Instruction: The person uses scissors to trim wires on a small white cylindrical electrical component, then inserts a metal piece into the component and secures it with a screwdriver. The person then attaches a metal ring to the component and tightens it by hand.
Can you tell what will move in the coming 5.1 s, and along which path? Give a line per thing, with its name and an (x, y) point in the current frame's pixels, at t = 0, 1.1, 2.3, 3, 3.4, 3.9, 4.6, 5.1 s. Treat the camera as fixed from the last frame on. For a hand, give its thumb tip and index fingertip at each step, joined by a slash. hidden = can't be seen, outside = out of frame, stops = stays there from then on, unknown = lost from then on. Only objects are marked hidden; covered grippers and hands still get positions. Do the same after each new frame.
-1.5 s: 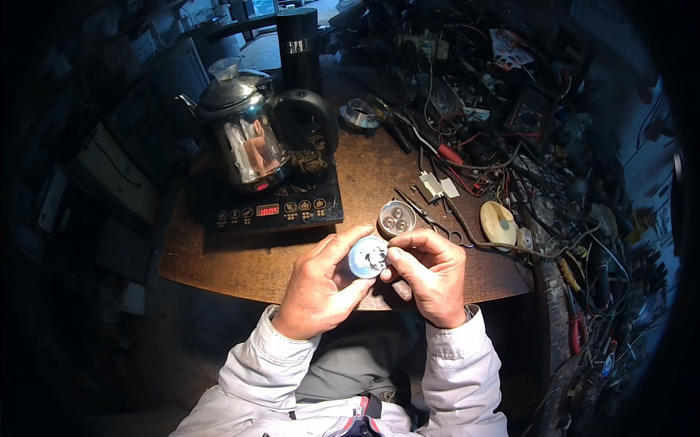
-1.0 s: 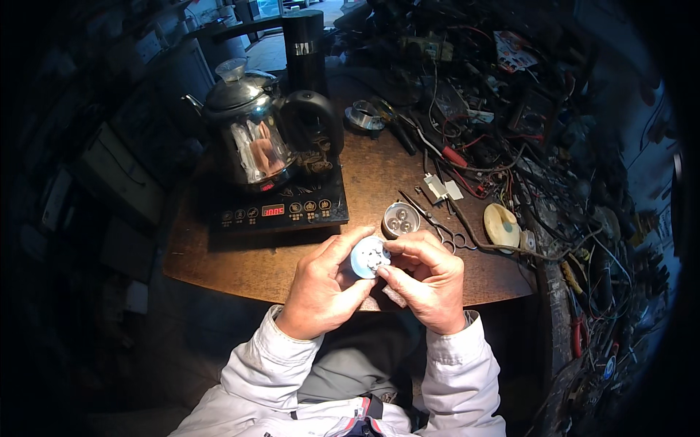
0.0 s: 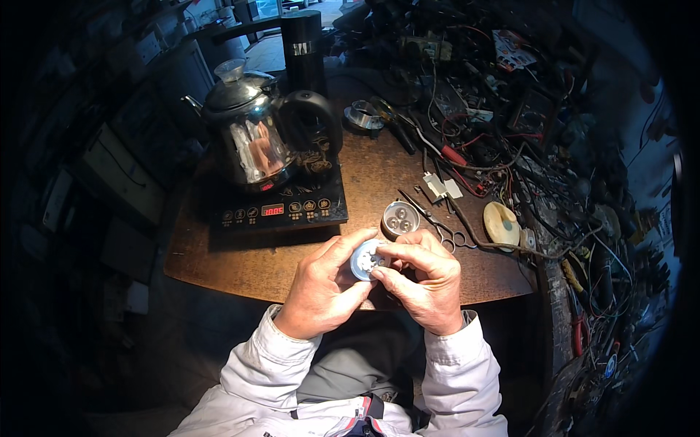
right hand: (374, 273)/(378, 246) (378, 270)/(379, 243) (377, 270)/(380, 255) (378, 272)/(377, 256) (378, 272)/(378, 257) (378, 273)/(378, 258) (377, 273)/(377, 259) (398, 267)/(400, 252)

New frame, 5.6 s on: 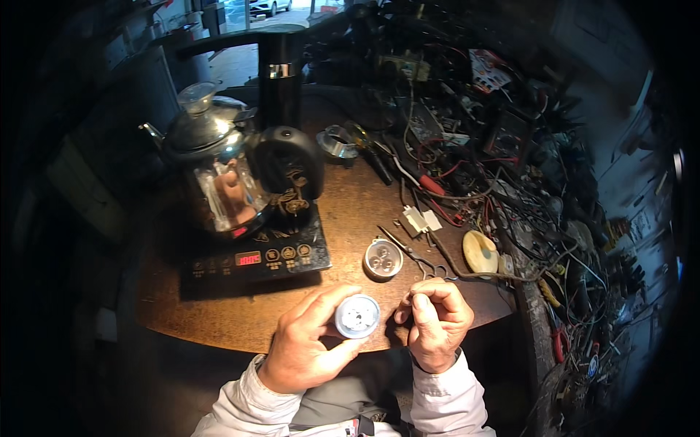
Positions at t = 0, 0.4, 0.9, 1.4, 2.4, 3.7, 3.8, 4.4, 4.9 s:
white cylindrical lamp component: (357, 317) (349, 312) (349, 311) (349, 310) (356, 298) (357, 290) (357, 290) (363, 299) (364, 299)
small metal screw: hidden hidden hidden hidden (401, 254) (374, 294) stops
left hand: (362, 337)/(356, 287) (363, 336)/(352, 290) (363, 333)/(350, 288) (357, 333)/(347, 284) (366, 322)/(359, 271) (365, 310)/(354, 268) (365, 310)/(354, 269) (370, 318)/(366, 277) (370, 317)/(364, 276)
right hand: (414, 296)/(414, 293) (451, 287)/(453, 284) (449, 227)/(449, 217) (410, 228)/(401, 211) (403, 261)/(399, 253) (379, 301)/(374, 289) (378, 302)/(375, 293) (377, 294)/(378, 287) (383, 301)/(378, 288)

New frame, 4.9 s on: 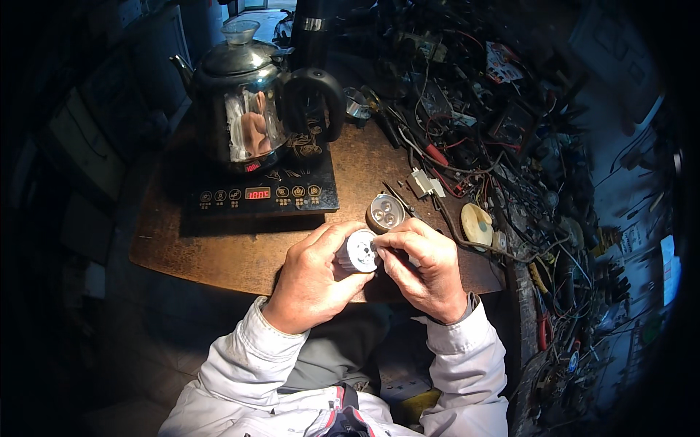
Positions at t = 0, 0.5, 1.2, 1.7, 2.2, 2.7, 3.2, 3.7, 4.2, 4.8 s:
red-handled screwdriver: (431, 150) (431, 150) (431, 150) (431, 150) (431, 150) (431, 150) (431, 150) (432, 149) (489, 155) (470, 249)
right hand: (380, 254)/(377, 239) (380, 266)/(375, 241) (373, 268)/(372, 243) (371, 270)/(371, 241) (378, 263)/(378, 237) (455, 226)/(457, 215) (463, 190)/(465, 184) (434, 159)/(437, 152) (495, 163)/(499, 150) (485, 242)/(510, 198)

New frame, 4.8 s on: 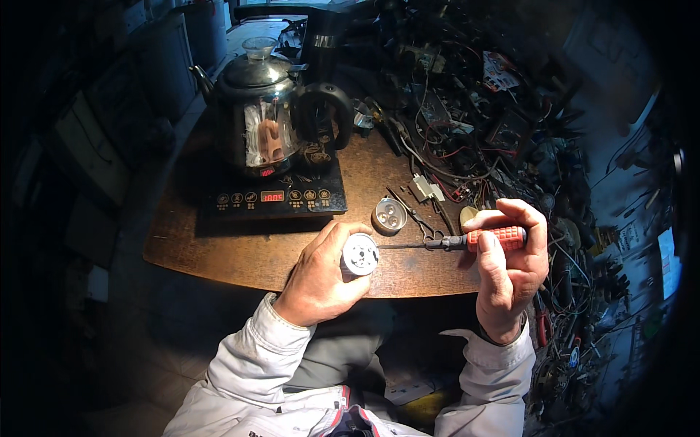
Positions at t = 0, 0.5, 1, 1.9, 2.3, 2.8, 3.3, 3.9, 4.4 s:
red-handled screwdriver: (466, 241) (460, 241) (447, 244) (443, 245) (444, 246) (449, 244) (447, 243) (441, 244) (533, 207)
left hand: (366, 271)/(366, 233) (365, 270)/(367, 234) (362, 270)/(365, 235) (366, 277)/(367, 236) (362, 275)/(363, 237) (364, 276)/(364, 236) (363, 276)/(361, 237) (359, 274)/(363, 238) (352, 268)/(352, 233)
right hand: (479, 237)/(501, 197) (472, 238)/(495, 197) (461, 239)/(469, 203) (463, 242)/(472, 230) (451, 256)/(470, 236) (455, 252)/(468, 226) (448, 234)/(464, 229) (442, 247)/(463, 235) (514, 201)/(525, 206)

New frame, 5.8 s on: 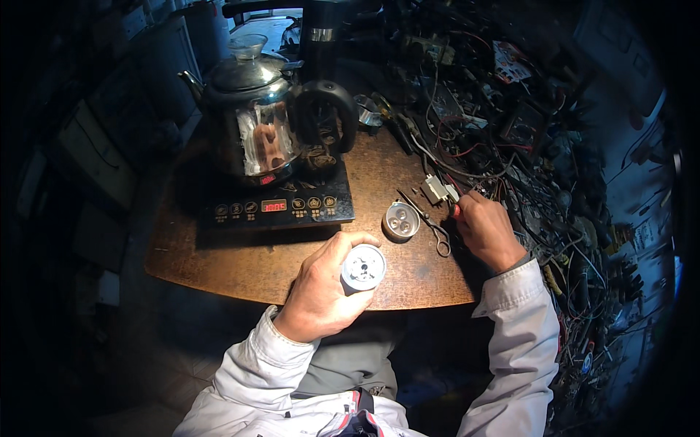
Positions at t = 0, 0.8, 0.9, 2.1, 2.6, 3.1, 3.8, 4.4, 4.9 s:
red-handled screwdriver: (456, 210) (418, 272) (409, 277) (406, 292) (399, 294) (400, 291) (415, 283) (414, 292) (412, 318)
left hand: (372, 282)/(373, 244) (380, 287)/(375, 241) (380, 288)/(375, 240) (391, 286)/(380, 240) stops
right hand: (461, 217)/(463, 212) (391, 272)/(396, 270) (383, 276)/(387, 274) (380, 283)/(384, 273) (389, 287)/(385, 274) (385, 287)/(382, 274) (386, 281)/(389, 273) (398, 283)/(385, 271) (399, 293)/(382, 272)

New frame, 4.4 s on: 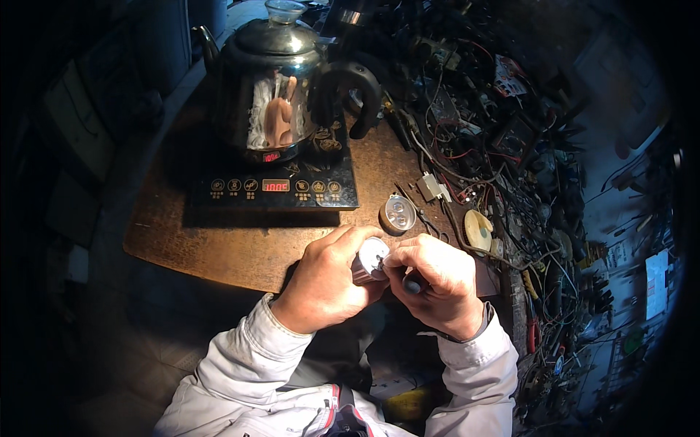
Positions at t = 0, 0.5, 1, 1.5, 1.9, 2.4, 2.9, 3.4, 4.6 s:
red-handled screwdriver: (412, 284) (410, 309) (503, 278) (463, 258) (477, 261) (473, 262) (471, 262) (461, 258) (462, 245)
left hand: (384, 281)/(381, 233) (387, 280)/(379, 233) (380, 272)/(376, 231) (379, 270)/(375, 228) (377, 270)/(375, 229) (376, 271)/(375, 229) (378, 271)/(375, 229) (374, 271)/(377, 229) (372, 271)/(376, 230)
right hand: (394, 275)/(388, 262) (395, 285)/(386, 263) (460, 264)/(477, 244) (461, 240)/(472, 232) (502, 256)/(519, 221) (493, 251)/(512, 222) (493, 252)/(509, 226) (470, 249)/(484, 226) (477, 254)/(489, 234)

